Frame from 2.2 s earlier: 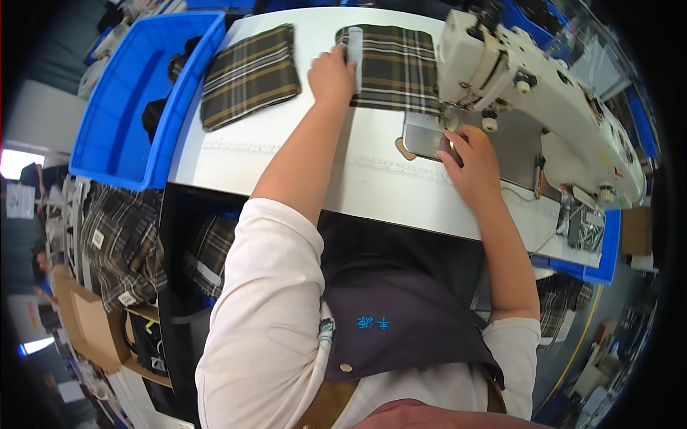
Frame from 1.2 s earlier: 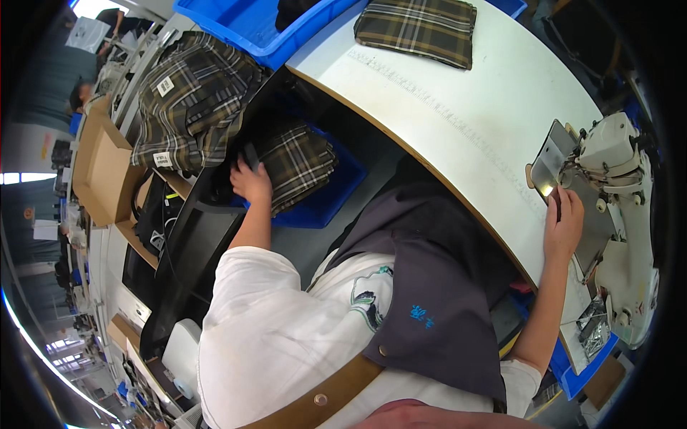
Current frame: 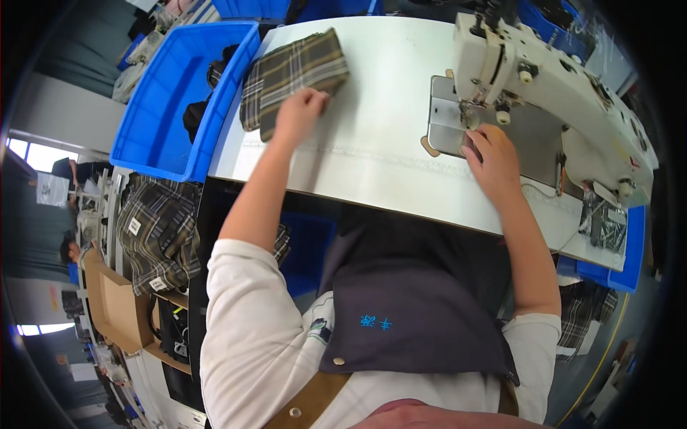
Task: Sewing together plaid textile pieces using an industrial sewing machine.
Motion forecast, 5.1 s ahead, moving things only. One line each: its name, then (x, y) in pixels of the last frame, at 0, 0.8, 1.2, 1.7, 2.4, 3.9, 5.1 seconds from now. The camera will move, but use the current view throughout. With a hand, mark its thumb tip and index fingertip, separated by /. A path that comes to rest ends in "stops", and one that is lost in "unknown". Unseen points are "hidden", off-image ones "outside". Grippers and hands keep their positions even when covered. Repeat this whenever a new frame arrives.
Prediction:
plaid fabric panel: (303, 77) (395, 152) (395, 153) (395, 153) (445, 166) hidden hidden
plaid flap with white strip and label: (161, 269) (161, 269) (160, 267) (200, 183) (383, 158) (390, 169) (399, 162)
left hand: (321, 99)/(320, 104) (203, 214)/(188, 209) (158, 253)/(157, 256) (192, 145)/(197, 140) (422, 103)/(416, 99) (440, 138)/(449, 129) (431, 207)/(443, 188)
right hand: (465, 150)/(470, 134) (450, 176)/(450, 152) (453, 174)/(453, 150) (450, 181)/(454, 157) (438, 194)/(440, 178) (439, 221)/(443, 198) (445, 246)/(451, 236)

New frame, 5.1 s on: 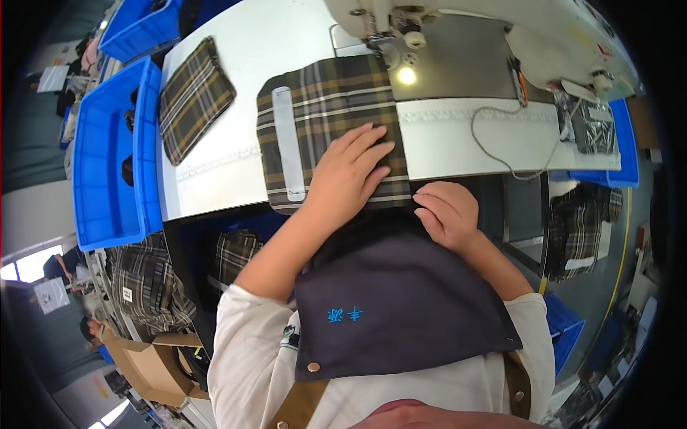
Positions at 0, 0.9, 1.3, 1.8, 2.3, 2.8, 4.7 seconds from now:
plaid flap with white strip and label: (331, 134) (327, 127) (329, 127) (330, 113) (328, 95) (324, 78) (322, 39)
left hand: (383, 169)/(389, 143) (380, 196)/(385, 194) (384, 182)/(394, 145) (383, 155)/(390, 120) (379, 127)/(384, 93) (374, 96)/(369, 68) (279, 33)/(263, 26)
right hand: (413, 205)/(416, 192) (410, 200)/(409, 192) (410, 205)/(408, 197) (408, 174)/(404, 167) (405, 143)/(403, 138) (404, 117)/(398, 108) (401, 101)/(403, 78)

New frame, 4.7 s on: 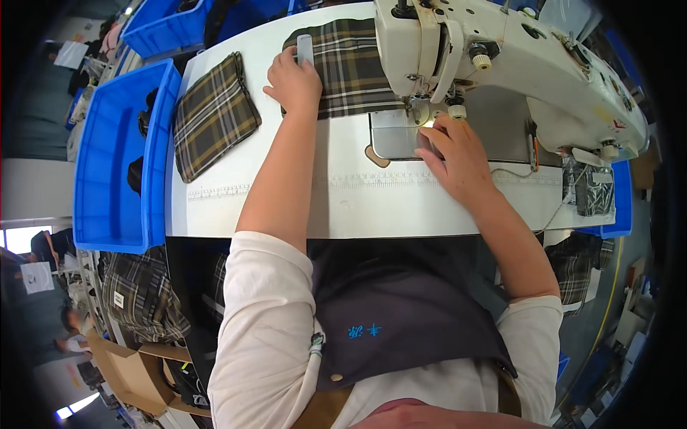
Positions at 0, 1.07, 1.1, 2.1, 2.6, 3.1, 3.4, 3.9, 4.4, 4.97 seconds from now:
plaid flap with white strip and label: (343, 70) (251, 275) (251, 275) (253, 272) stops
plaid fabric panel: (215, 116) (215, 116) (215, 116) (215, 114) (213, 104) (344, 172) (338, 172) (338, 172) (338, 172) (386, 130)
plaid flap with white strip and label: (141, 293) (141, 293) (141, 293) (141, 293) (141, 293) (141, 293) (141, 293) (136, 282) (125, 303) (298, 237)
left hand: (308, 62)/(293, 51) (222, 302)/(205, 306) (219, 300)/(199, 304) (238, 116)/(232, 124) (219, 105)/(224, 112) (346, 208)/(333, 185) (163, 267)/(153, 263) (153, 278)/(143, 274) (121, 277)/(119, 278) (298, 103)/(301, 94)
right hand: (422, 154)/(427, 132) (436, 134)/(435, 116) (436, 134)/(434, 117) (431, 147)/(431, 131) (429, 149)/(429, 132) (394, 188)/(386, 161) (394, 184)/(389, 158) (403, 181)/(394, 155) unknown

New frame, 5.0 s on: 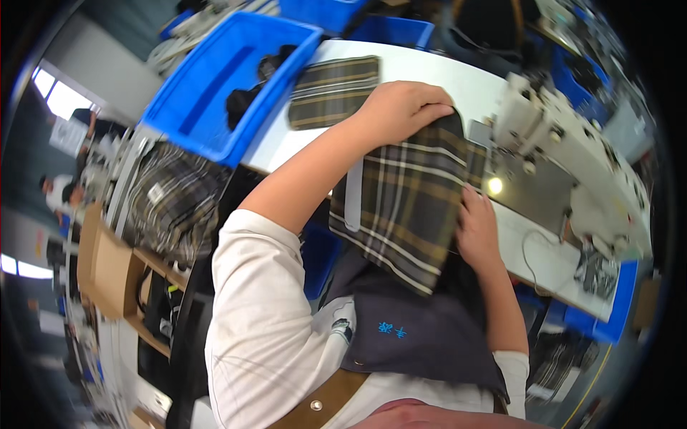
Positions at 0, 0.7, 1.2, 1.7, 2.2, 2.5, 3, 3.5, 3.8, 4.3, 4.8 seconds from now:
plaid fabric panel: (474, 166) (457, 242) hidden hidden hidden hidden hidden hidden hidden hidden hidden
plaid flap with white strip and label: (403, 198) (429, 187) (432, 186) (432, 191) (436, 193) (437, 192) (438, 193) (442, 195) (448, 197) (450, 197) (446, 193)
left hand: (445, 112)/(444, 109) (469, 152)/(463, 148) (469, 151)/(460, 148) (470, 166)/(479, 164) (474, 175)/(483, 167) (476, 174)/(485, 166) (467, 192)/(480, 185) (435, 262)/(448, 255) (440, 254)/(451, 254) (442, 253)/(451, 251) (452, 248)/(465, 237)
right hand: (449, 218)/(452, 195) (458, 232)/(464, 215) (459, 234)/(466, 213) (458, 244)/(467, 222) (463, 245)/(472, 225) (465, 244)/(474, 224) (466, 253)/(473, 235) (455, 261)/(446, 273) (467, 265)/(471, 260) (462, 266)/(471, 257) (460, 275)/(462, 267)

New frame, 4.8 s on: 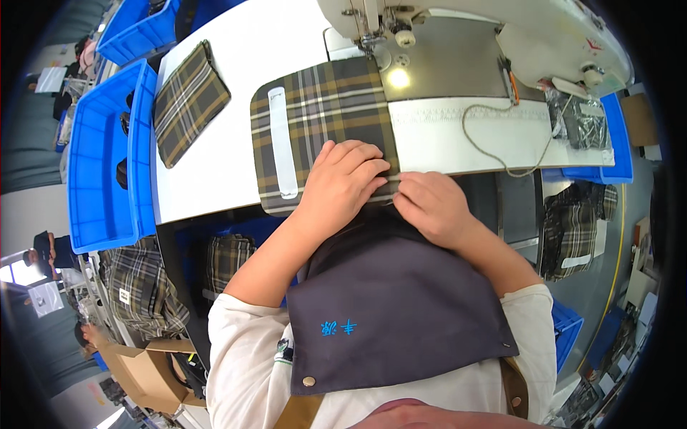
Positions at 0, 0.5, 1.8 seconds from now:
plaid flap with white strip and label: (323, 135) (318, 119) (308, 63)
left hand: (379, 182)/(385, 164) (375, 166)/(384, 135) (364, 88)/(359, 68)
right hand: (406, 208)/(402, 199) (400, 186)/(394, 178) (393, 108)/(387, 99)

